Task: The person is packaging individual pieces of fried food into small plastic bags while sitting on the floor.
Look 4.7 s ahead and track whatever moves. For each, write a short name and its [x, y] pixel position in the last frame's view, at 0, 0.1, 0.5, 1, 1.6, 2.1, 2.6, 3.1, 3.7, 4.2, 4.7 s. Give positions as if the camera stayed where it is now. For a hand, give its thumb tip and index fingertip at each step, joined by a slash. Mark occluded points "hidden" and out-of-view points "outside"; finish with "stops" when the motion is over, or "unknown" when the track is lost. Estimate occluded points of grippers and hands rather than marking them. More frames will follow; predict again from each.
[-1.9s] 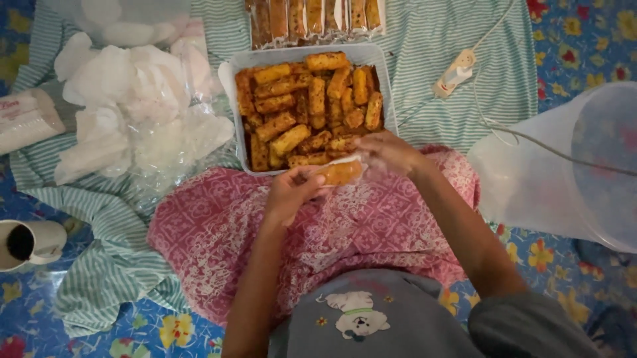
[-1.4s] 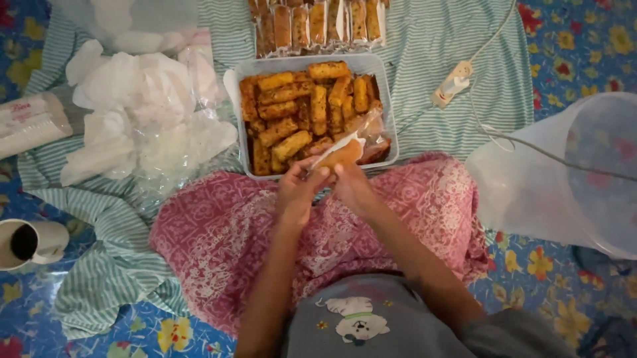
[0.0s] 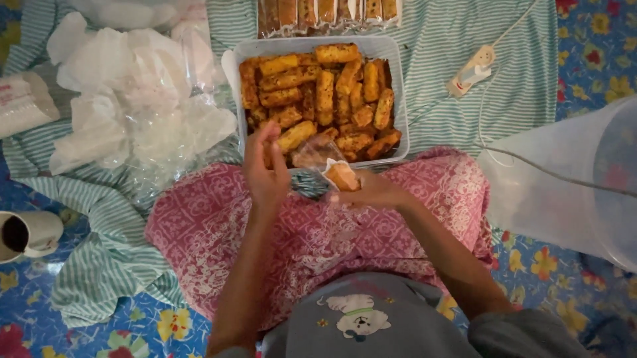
fried stick with paper liner in clear bag: [340, 175] [342, 175] [341, 179] [337, 177] [332, 173] [336, 165] [330, 176] [322, 168] [320, 172] [327, 177] [329, 177]
left hand: [271, 142]/[272, 120] [297, 164]/[299, 135] [317, 176]/[333, 147] [316, 166]/[327, 145] [313, 171]/[328, 151] [317, 169]/[321, 158] [314, 169]/[321, 163] [311, 169]/[309, 164] [309, 169]/[306, 164] [321, 177]/[306, 158] [318, 175]/[310, 164]
right hand: [335, 201]/[338, 190] [334, 199]/[339, 196] [337, 206]/[340, 200] [331, 209]/[330, 187] [321, 204]/[327, 160] [319, 194]/[330, 151] [326, 161]/[321, 161] [329, 149]/[317, 160] [325, 156]/[312, 161] [326, 160]/[321, 160] [327, 178]/[326, 166]

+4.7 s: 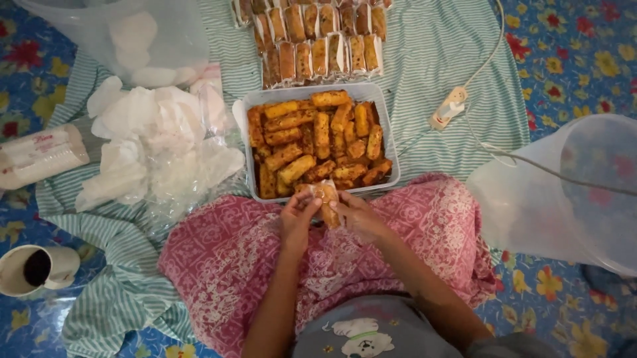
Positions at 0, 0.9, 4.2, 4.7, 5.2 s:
fried stick with paper liner in clear bag: [328, 203] [330, 202] [381, 19] [381, 3] [381, 3]
left hand: [318, 201]/[311, 192] [324, 200]/[316, 193] [325, 179]/[322, 177] [326, 161]/[317, 173] [314, 153]/[302, 137]
right hand: [326, 203]/[324, 193] [332, 206]/[330, 198] [356, 23]/[355, 9] [355, 121]/[348, 130] [365, 139]/[320, 126]

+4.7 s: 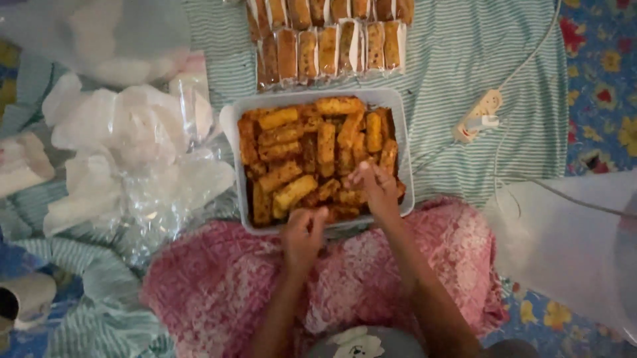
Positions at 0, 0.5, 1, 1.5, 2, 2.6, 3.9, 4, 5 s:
small empty clear plastic bag: hidden hidden hidden hidden hidden hidden [175, 213] [178, 213] [352, 195]
left hand: [329, 213]/[319, 225] [318, 207]/[303, 186] [260, 210]/[310, 187] [265, 194]/[244, 169] [273, 221]/[304, 201] [240, 195]/[234, 205] [146, 204]/[136, 203] [147, 205]/[136, 203] [334, 241]/[327, 212]
right hand: [362, 163]/[354, 171] [380, 207]/[326, 181] [317, 158]/[309, 134] [266, 226]/[274, 194] [322, 158]/[332, 125] [337, 228]/[337, 206] [329, 234]/[341, 200] [327, 235]/[340, 199] [373, 183]/[369, 186]

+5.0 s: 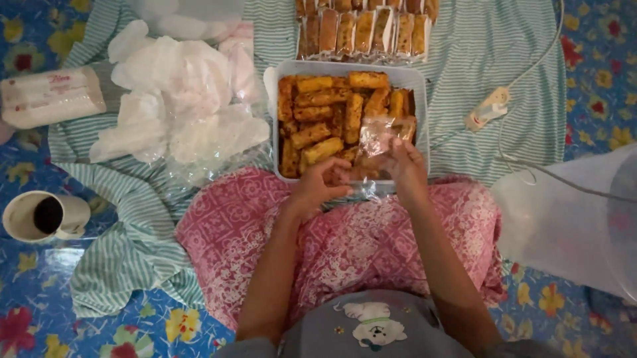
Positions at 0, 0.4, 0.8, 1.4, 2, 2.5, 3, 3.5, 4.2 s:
small empty clear plastic bag: [376, 151] [354, 192] [347, 191] [348, 195] [352, 195] [351, 189] [355, 193] [352, 180] [347, 167]
left hand: [354, 191]/[350, 166] [346, 177]/[339, 157] [340, 170]/[338, 175] [345, 180]/[344, 172] [341, 169]/[340, 170] [334, 165]/[336, 164] [333, 162]/[331, 169] [337, 167]/[337, 162] [340, 172]/[335, 168]
right hand: [397, 141]/[393, 145] [358, 172]/[352, 178] [353, 175]/[348, 176] [356, 172]/[356, 181] [356, 175]/[355, 175] [363, 170]/[357, 172] [355, 157]/[338, 157] [352, 164]/[352, 161] [354, 157]/[353, 165]

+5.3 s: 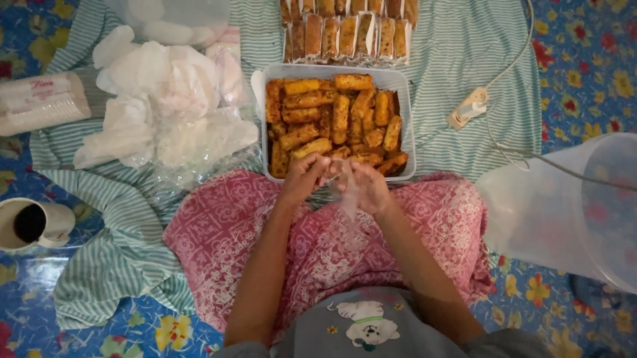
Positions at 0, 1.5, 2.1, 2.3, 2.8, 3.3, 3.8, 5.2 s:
small empty clear plastic bag: [346, 191] [334, 157] [333, 158] [330, 158] [283, 143] [274, 142] stops
left hand: [327, 159]/[326, 172] [300, 145]/[301, 135] [299, 147]/[302, 142] [292, 145]/[298, 142] [237, 146]/[237, 140] [224, 160]/[208, 148] [173, 134]/[169, 129] [101, 137]/[93, 138]
right hand: [353, 161]/[338, 167] [360, 158]/[358, 154] [364, 156]/[357, 150] [360, 159]/[355, 147] [352, 166]/[350, 149] [363, 178]/[374, 154] [347, 196]/[364, 159] [350, 194]/[365, 159]

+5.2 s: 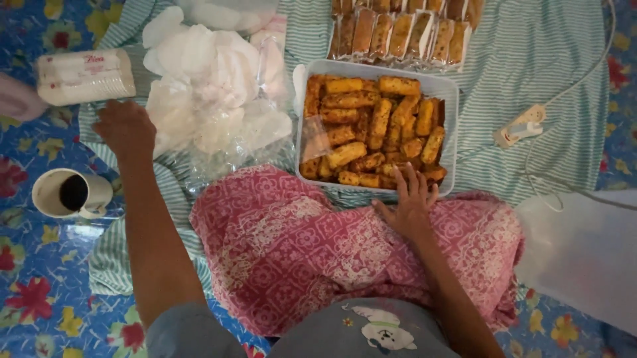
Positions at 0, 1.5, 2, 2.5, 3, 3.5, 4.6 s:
white oval paper liner: hidden [353, 153] [362, 167] [327, 151] [317, 143] [293, 139] [324, 152]
left hand: [135, 112]/[128, 113] [341, 154]/[336, 157] [364, 169]/[353, 156] [328, 155]/[325, 142] [294, 142]/[310, 134] [266, 141]/[287, 129] [302, 153]/[322, 143]
right hand: [374, 202]/[396, 168] [374, 189]/[383, 169] [362, 175]/[368, 172] [397, 158]/[400, 151] [429, 148]/[430, 144] [369, 146]/[367, 139] [399, 104]/[396, 84]

